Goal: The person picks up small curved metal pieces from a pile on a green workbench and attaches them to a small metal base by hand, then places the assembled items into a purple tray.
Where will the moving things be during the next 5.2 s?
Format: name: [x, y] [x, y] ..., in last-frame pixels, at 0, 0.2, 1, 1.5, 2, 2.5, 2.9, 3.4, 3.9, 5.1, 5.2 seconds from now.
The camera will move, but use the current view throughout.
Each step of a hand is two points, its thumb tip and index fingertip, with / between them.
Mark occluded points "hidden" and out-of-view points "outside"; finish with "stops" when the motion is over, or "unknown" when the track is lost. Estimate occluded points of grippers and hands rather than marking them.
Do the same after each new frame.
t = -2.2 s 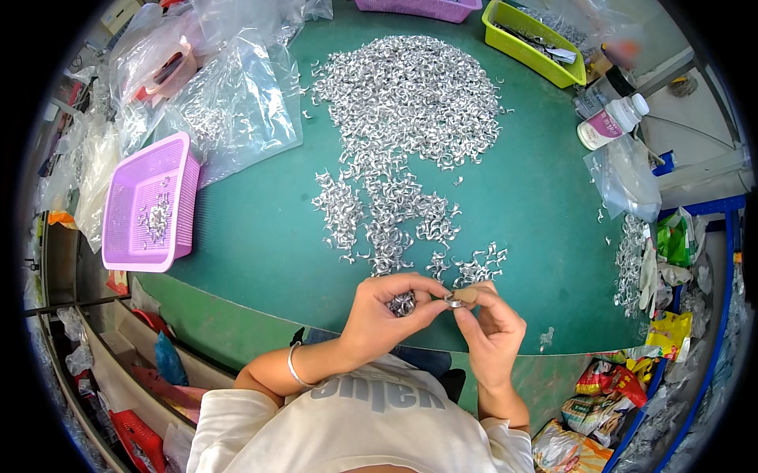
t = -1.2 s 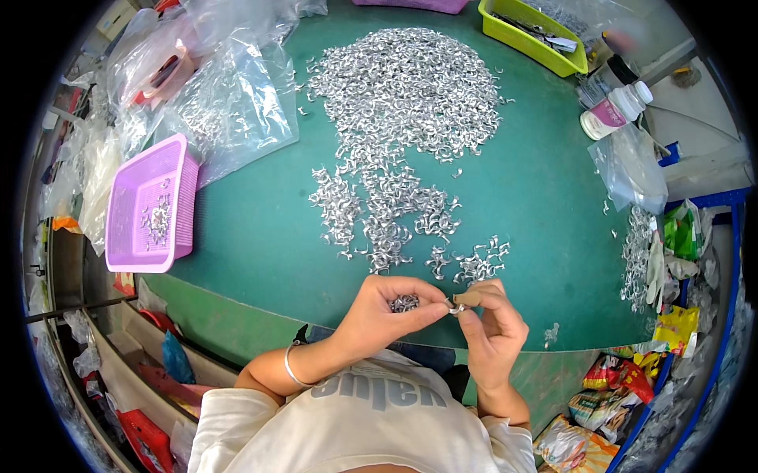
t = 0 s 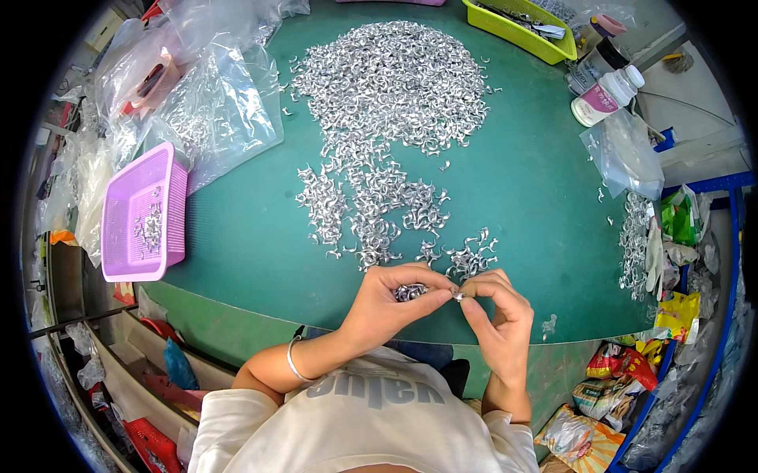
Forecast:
handful of small curved metal pieces: [410, 292] [409, 295] [403, 306] [411, 304] [414, 305] [416, 299] [412, 305] [412, 307] [412, 319] [417, 288] [417, 295]
small curved metal piece: [458, 296] [456, 299] [426, 297] hidden hidden hidden hidden hidden hidden hidden hidden
small curved metal piece: hidden hidden hidden [509, 249] [510, 255] [460, 299] [457, 309] [458, 313] [449, 305] hidden hidden
left hand: [444, 297]/[449, 287] [442, 300]/[448, 292] [425, 284]/[427, 300] [431, 268]/[440, 292] [440, 279]/[452, 286] [454, 304]/[457, 293] [449, 312]/[454, 299] [449, 316]/[454, 302] [439, 291]/[436, 313] [447, 295]/[453, 281] [449, 300]/[454, 288]
right hand: [460, 301]/[465, 294] [458, 306]/[468, 298] [486, 282]/[490, 270] [511, 253]/[513, 248] [512, 263]/[516, 256] [458, 304]/[471, 294] [453, 314]/[468, 303] [454, 319]/[469, 308] [477, 304]/[483, 301] [468, 293]/[476, 289] [469, 299]/[471, 295]

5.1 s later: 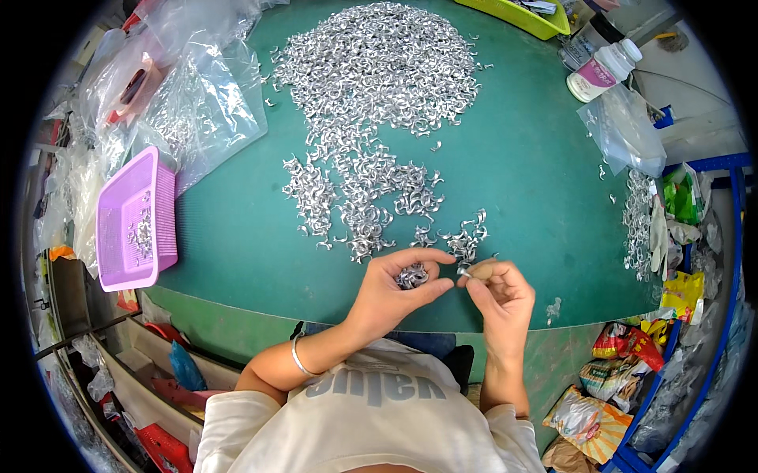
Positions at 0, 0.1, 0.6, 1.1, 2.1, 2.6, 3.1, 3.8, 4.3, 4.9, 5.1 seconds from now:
handful of small curved metal pieces: [412, 277] [412, 284] [409, 294] [413, 293] [421, 287] [415, 296] [411, 305] [406, 315] [404, 316] [402, 322] [400, 326]
small curved metal piece: [463, 271] [459, 281] [461, 299] [461, 301] hidden hidden hidden hidden hidden hidden hidden
small curved metal piece: hidden [496, 258] [496, 258] [496, 258] [471, 290] [465, 302] [463, 307] [459, 323] [457, 323] [459, 326] [453, 328]
left hand: [445, 282]/[450, 267] [446, 288]/[452, 275] [445, 300]/[448, 292] [445, 294]/[457, 300] [455, 295]/[459, 283] [452, 305]/[458, 295] [449, 313]/[454, 301] [445, 321]/[455, 310] [444, 322]/[453, 312] [445, 331]/[450, 319] [436, 329]/[438, 318]
right hand: [467, 280]/[475, 275] [468, 286]/[470, 281] [461, 302]/[468, 288] [458, 305]/[472, 291] [468, 297]/[480, 287] [460, 311]/[475, 296] [460, 313]/[473, 299] [450, 335]/[460, 341] [450, 325]/[458, 337] [453, 330]/[462, 315] [446, 330]/[451, 315]

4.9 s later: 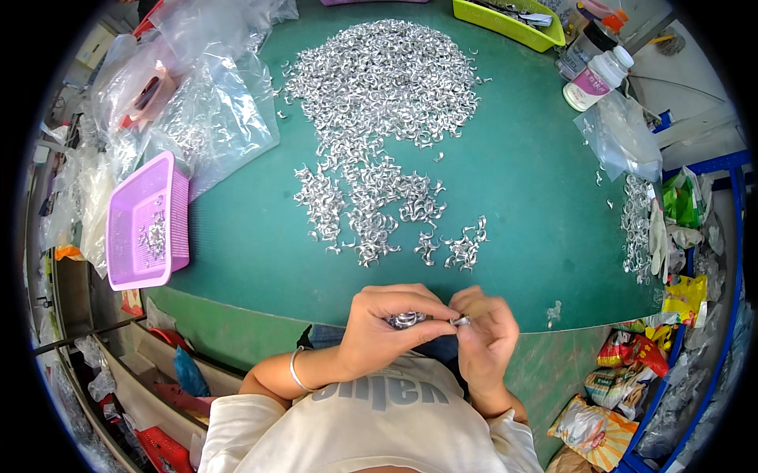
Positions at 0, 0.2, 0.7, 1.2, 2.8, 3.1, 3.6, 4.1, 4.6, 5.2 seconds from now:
handful of small curved metal pieces: [406, 319] [404, 323] [342, 285] [296, 254] [382, 291] [391, 301] [395, 296] [415, 291] [413, 296] [413, 303]
small curved metal piece: [459, 320] [454, 322] [533, 260] [607, 205] hidden hidden hidden hidden hidden hidden
small curved metal piece: hidden hidden hidden hidden hidden [484, 221] [490, 225] [463, 287] [465, 294] [461, 299]
left hand: [447, 327]/[451, 316] [439, 325]/[440, 315] [131, 218]/[127, 215] [322, 244]/[327, 241] [409, 288]/[415, 277] [420, 297]/[426, 286] [423, 292]/[431, 279] [450, 291]/[457, 280] [449, 299]/[456, 286] [453, 306]/[458, 293]
right hand: [454, 327]/[463, 313] [448, 328]/[452, 314] [533, 264]/[537, 253] [600, 203]/[606, 194] [473, 253]/[476, 233] [498, 242]/[502, 234] [492, 241]/[495, 231] [459, 295]/[473, 274] [461, 301]/[477, 274] [463, 307]/[467, 284]

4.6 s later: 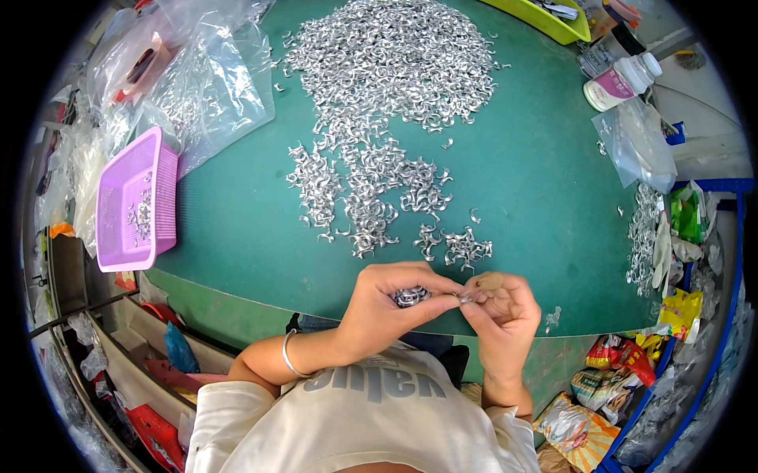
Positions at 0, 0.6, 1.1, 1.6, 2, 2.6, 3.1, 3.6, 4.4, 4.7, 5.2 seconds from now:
small curved metal piece: [465, 299] [462, 305] [457, 297] [457, 300] [445, 290] hidden hidden hidden hidden hidden hidden
small curved metal piece: hidden hidden hidden hidden hidden [494, 272] [468, 298] [469, 307] hidden hidden hidden
left hand: [448, 303]/[457, 290] [452, 312]/[459, 298] [442, 293]/[459, 286] [443, 297]/[462, 289] [437, 289]/[452, 286] [439, 282]/[449, 276] [455, 300]/[460, 293] [453, 303]/[463, 299] [421, 270]/[432, 277] [434, 265]/[448, 272] [434, 267]/[451, 268]
right hand: [461, 305]/[481, 278] [463, 313]/[469, 288] [455, 309]/[475, 291] [451, 311]/[478, 299] [501, 278]/[512, 261] [488, 276]/[496, 264] [461, 307]/[476, 287] [456, 314]/[485, 302] [488, 265]/[492, 248] [489, 268]/[497, 257] [440, 292]/[450, 277]

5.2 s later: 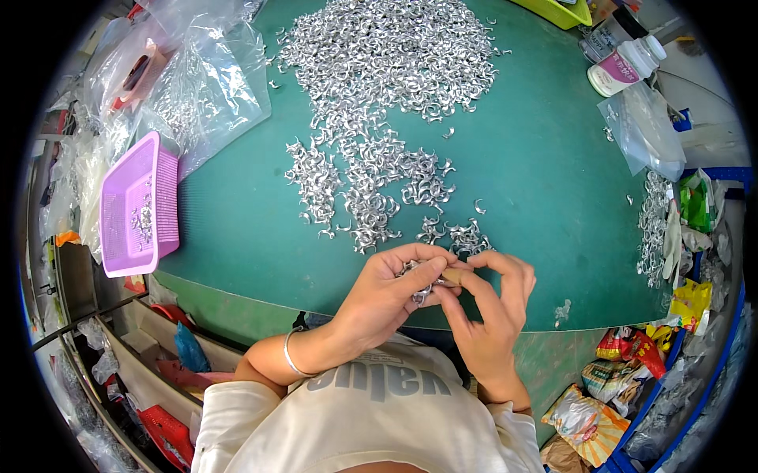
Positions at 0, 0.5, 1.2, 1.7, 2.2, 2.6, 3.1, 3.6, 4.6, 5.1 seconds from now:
handful of small curved metal pieces: [416, 281] [409, 278] [416, 300] [418, 292] [429, 289] [426, 292] [421, 295] [418, 299] [419, 289] [420, 292]
small curved metal piece: [441, 280] [455, 285] [460, 293] hidden hidden hidden hidden hidden hidden hidden
small curved metal piece: hidden hidden hidden [488, 258] [476, 292] [471, 299] [469, 307] [466, 307] [467, 301] hidden
left hand: [437, 262]/[455, 263] [439, 274]/[452, 274] [447, 283]/[461, 291] [436, 270]/[448, 275] [464, 297]/[470, 288] [461, 301]/[468, 294] [460, 304]/[467, 295] [454, 308]/[466, 297] [454, 295]/[462, 292] [443, 262]/[450, 267]
right hand: [444, 288]/[454, 272] [456, 292]/[469, 276] [459, 295]/[477, 285] [499, 263]/[503, 251] [475, 292]/[483, 282] [469, 298]/[473, 294] [465, 309]/[474, 302] [453, 311]/[472, 301] [464, 298]/[478, 291] [493, 251]/[498, 243]

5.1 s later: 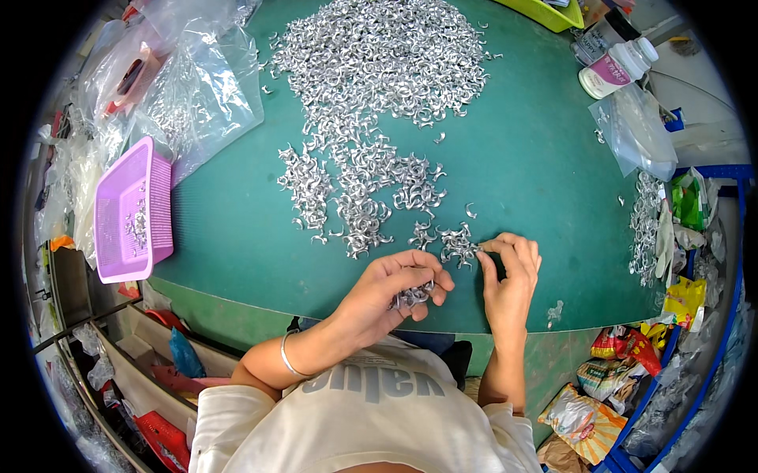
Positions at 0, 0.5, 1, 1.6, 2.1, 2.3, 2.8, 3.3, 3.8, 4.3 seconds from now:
handful of small curved metal pieces: [412, 296] [410, 282] [409, 288] [409, 288] [420, 300] [415, 298] [400, 297] [404, 280] [404, 295] [400, 298]
small curved metal piece: [476, 248] [456, 298] [467, 298] [462, 302] [455, 298] hidden hidden hidden hidden hidden
small curved metal piece: hidden hidden hidden hidden hidden hidden [477, 260] [479, 270] [461, 288] [460, 295]
left hand: [434, 266]/[442, 271] [449, 292]/[461, 285] [447, 299]/[450, 289] [444, 295]/[452, 297] [444, 290]/[455, 295] [432, 285]/[443, 288] [420, 256]/[426, 289] [439, 283]/[444, 274] [444, 295]/[449, 284] [442, 296]/[449, 289]
right hand: [485, 254]/[489, 245] [459, 301]/[445, 292] [452, 306]/[465, 287] [455, 305]/[463, 288] [459, 300]/[467, 284] [503, 272]/[507, 256] [477, 265]/[486, 255] [481, 273]/[480, 255] [465, 293]/[465, 274] [452, 304]/[466, 286]

